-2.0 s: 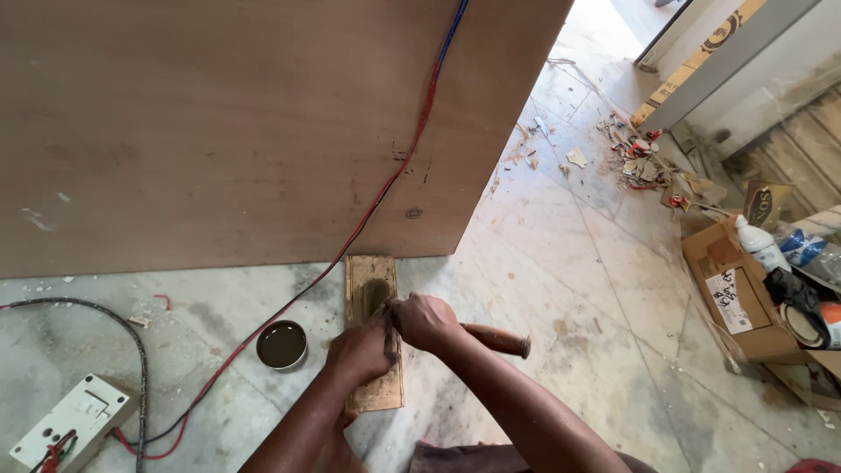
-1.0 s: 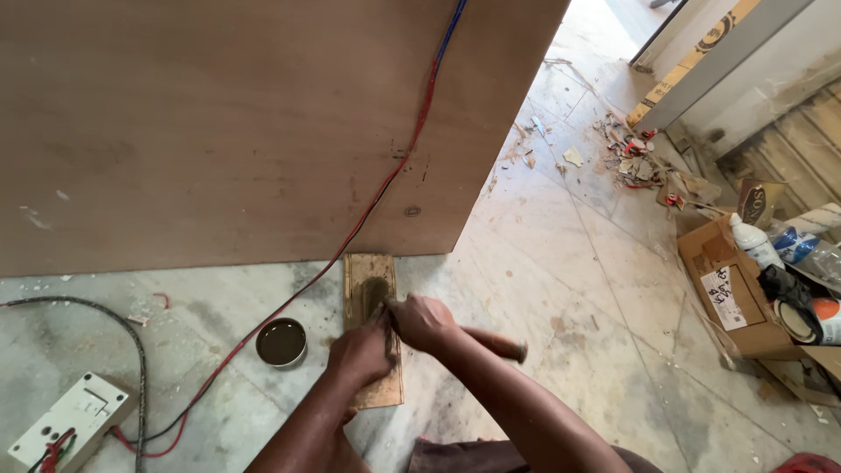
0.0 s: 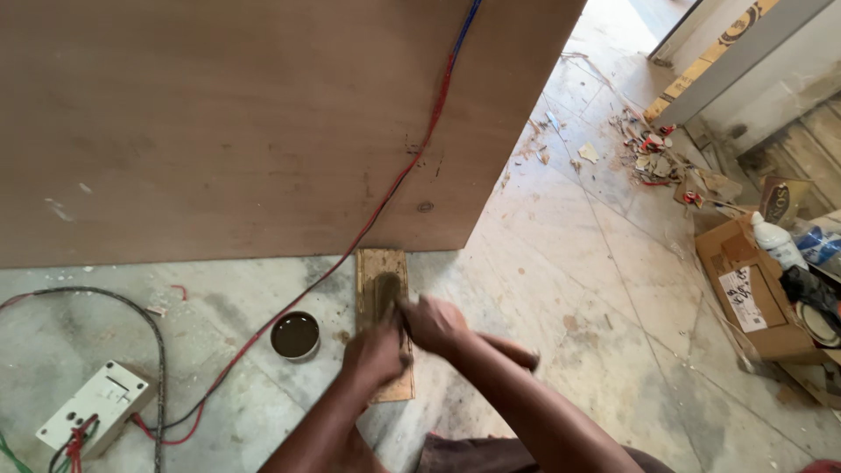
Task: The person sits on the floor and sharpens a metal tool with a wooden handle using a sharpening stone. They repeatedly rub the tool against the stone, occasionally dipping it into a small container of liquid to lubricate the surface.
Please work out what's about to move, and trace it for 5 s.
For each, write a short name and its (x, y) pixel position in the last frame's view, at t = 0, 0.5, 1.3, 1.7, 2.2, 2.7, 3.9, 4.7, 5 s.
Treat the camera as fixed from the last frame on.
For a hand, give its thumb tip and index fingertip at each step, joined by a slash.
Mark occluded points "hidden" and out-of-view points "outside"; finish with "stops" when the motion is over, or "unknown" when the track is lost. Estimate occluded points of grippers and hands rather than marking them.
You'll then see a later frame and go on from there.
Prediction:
wooden-handled chisel: (464, 335) (462, 331) (468, 349) (470, 368) (468, 369) (464, 368) (460, 347) (458, 358) (458, 347)
left hand: (410, 363)/(397, 313) (408, 359)/(396, 308) (402, 383)/(391, 330) (403, 404)/(392, 342) (398, 409)/(388, 353) (402, 397)/(390, 346) (395, 374)/(383, 325) (398, 383)/(387, 327) (396, 370)/(388, 325)
right hand: (405, 318)/(402, 306) (405, 313)/(404, 306) (401, 331)/(403, 321) (400, 350)/(402, 339) (396, 350)/(404, 348) (396, 350)/(399, 342) (395, 329)/(400, 324) (394, 337)/(392, 319) (399, 329)/(393, 312)

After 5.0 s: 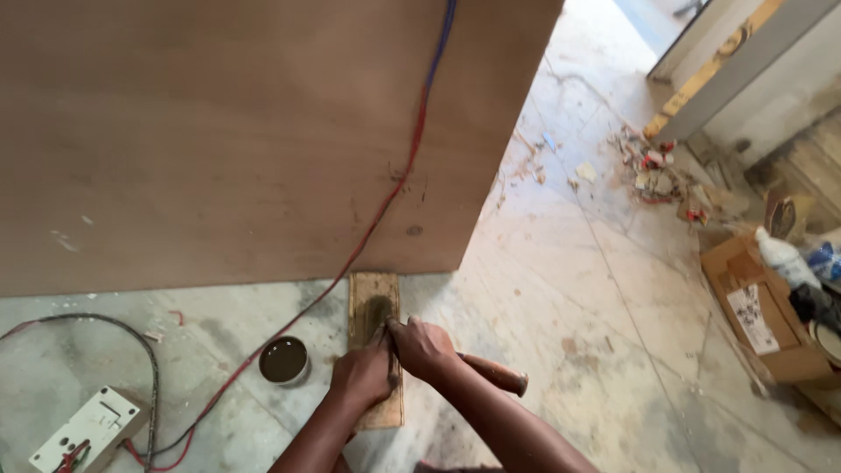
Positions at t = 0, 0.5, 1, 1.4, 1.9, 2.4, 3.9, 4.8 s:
wooden-handled chisel: (455, 356) (457, 359) (460, 359) (464, 384) (467, 380) (465, 374) stops
left hand: (393, 378)/(386, 334) (396, 385)/(385, 335) (403, 386)/(389, 332) (400, 411)/(385, 351) (403, 405)/(386, 353) (394, 405)/(389, 351) (405, 392)/(391, 343) (399, 404)/(389, 348)
right hand: (397, 338)/(392, 321) (398, 341)/(393, 324) (401, 340)/(401, 333) (397, 359)/(397, 344) (399, 361)/(394, 337) (396, 354)/(398, 340) (405, 350)/(400, 328) (403, 355)/(398, 329)

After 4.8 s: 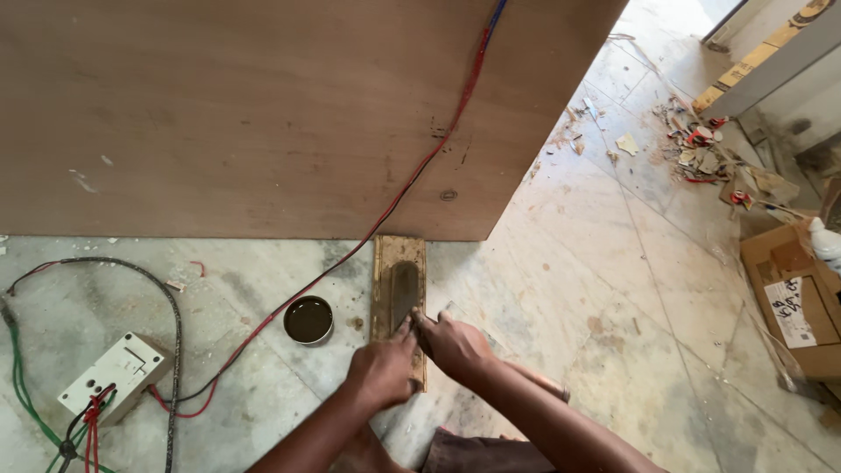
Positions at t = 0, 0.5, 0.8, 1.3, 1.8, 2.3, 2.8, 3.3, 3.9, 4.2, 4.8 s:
wooden-handled chisel: (488, 357) (489, 364) (482, 311) (485, 308) (489, 312) (489, 313) (494, 324) (497, 319) (496, 353) (487, 309) (496, 335)
left hand: (414, 383)/(407, 325) (411, 387)/(412, 329) (426, 335)/(416, 301) (426, 343)/(417, 298) (427, 344)/(418, 310) (423, 343)/(413, 305) (420, 356)/(411, 322) (427, 354)/(413, 327) (419, 374)/(412, 329) (412, 326)/(415, 290) (419, 366)/(409, 322)
right hand: (421, 334)/(417, 306) (419, 334)/(419, 310) (423, 288)/(419, 278) (424, 291)/(417, 278) (425, 292)/(418, 279) (427, 293)/(420, 279) (426, 305)/(421, 288) (427, 302)/(428, 294) (425, 327)/(419, 306) (424, 292)/(417, 271) (424, 312)/(421, 299)

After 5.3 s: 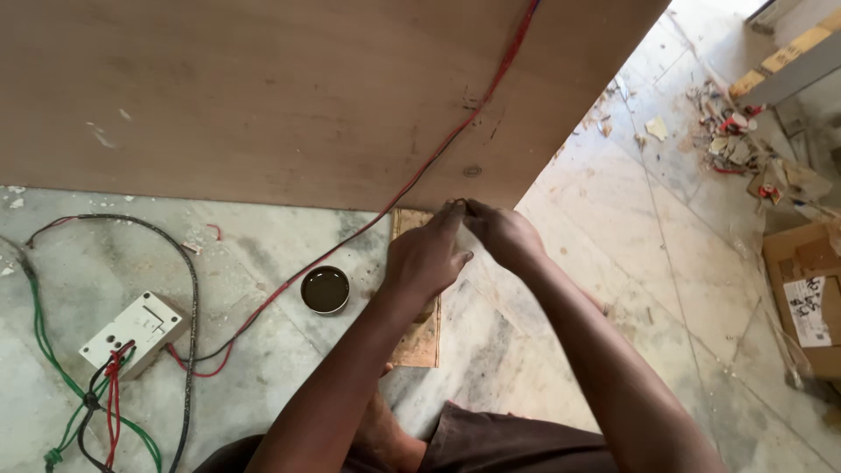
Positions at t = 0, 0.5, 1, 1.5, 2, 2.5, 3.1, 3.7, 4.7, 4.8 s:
wooden-handled chisel: (531, 259) (465, 315) (432, 278) (426, 275) (408, 261) (440, 282) (523, 299) (504, 303) (490, 291) (487, 294)
left hand: (464, 257)/(452, 208) (432, 265)/(435, 262) (403, 239)/(403, 235) (243, 202)/(242, 183) (263, 202)/(273, 185) (322, 210)/(326, 198) (421, 267)/(411, 258) (451, 301)/(444, 277) (434, 249)/(418, 244) (435, 247)/(421, 243)
right hand: (472, 223)/(473, 217) (472, 245)/(439, 269) (448, 248)/(420, 250) (366, 277)/(365, 252) (362, 287)/(360, 263) (414, 300)/(420, 258) (479, 292)/(482, 269) (459, 293)/(460, 256) (472, 272)/(465, 279) (470, 275)/(465, 279)

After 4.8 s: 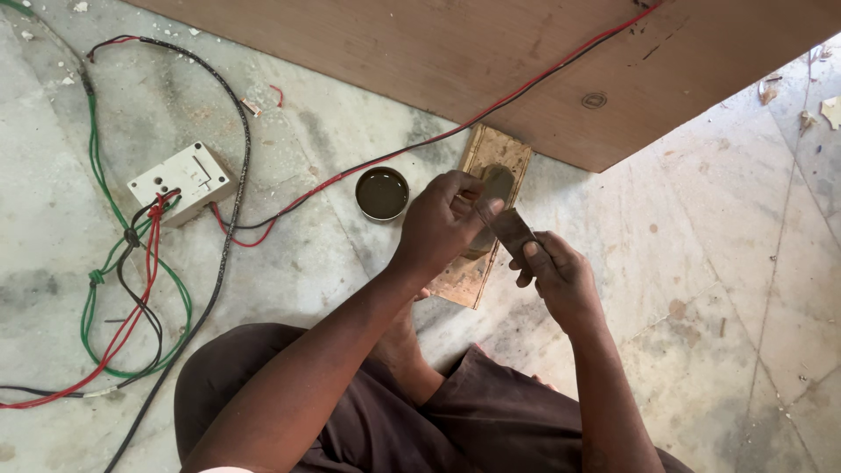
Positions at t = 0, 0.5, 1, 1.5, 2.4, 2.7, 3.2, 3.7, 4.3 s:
wooden-handled chisel: (540, 272) (536, 267) (555, 272) (552, 273) (556, 274) (562, 268) (560, 269) (555, 266) (548, 259)
left hand: (500, 201)/(482, 188) (509, 210)/(483, 184) (494, 220)/(469, 191) (447, 259)/(446, 228) (547, 217)/(519, 203) (541, 217)/(519, 196) (538, 225)/(515, 205) (541, 230)/(513, 209) (546, 243)/(520, 218)
right hand: (527, 243)/(518, 245) (529, 244)/(519, 245) (555, 237)/(539, 246) (547, 238)/(532, 245) (557, 247)/(540, 251) (574, 242)/(549, 247) (581, 240)/(556, 250) (575, 250)/(547, 243) (563, 257)/(541, 249)

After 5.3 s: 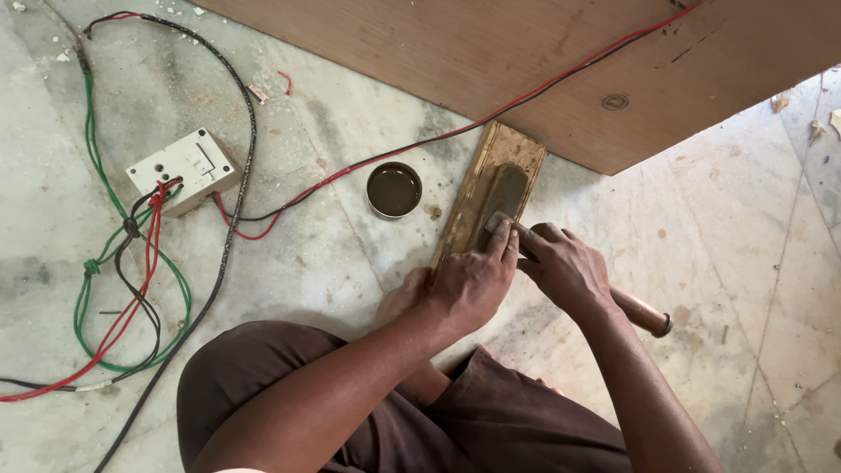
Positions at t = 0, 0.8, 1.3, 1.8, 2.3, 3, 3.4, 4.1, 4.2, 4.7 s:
wooden-handled chisel: (577, 273) (559, 291) (570, 286) (590, 272) (599, 261) (583, 242) (579, 273) (590, 240) (586, 260) (590, 267)
left hand: (486, 279)/(507, 230) (480, 275)/(495, 234) (497, 258)/(503, 229) (603, 298)/(568, 263) (583, 267)/(564, 254) (566, 237)/(555, 233) (562, 258)/(555, 259) (572, 232)/(559, 228) (572, 252)/(556, 249) (569, 260)/(557, 258)
right hand: (519, 261)/(517, 229) (560, 319)/(570, 271) (585, 316)/(582, 280) (605, 302)/(596, 263) (653, 286)/(665, 260) (614, 276)/(627, 253) (617, 290)/(629, 269) (620, 268)/(636, 246) (617, 292)/(631, 271) (617, 298)/(627, 277)

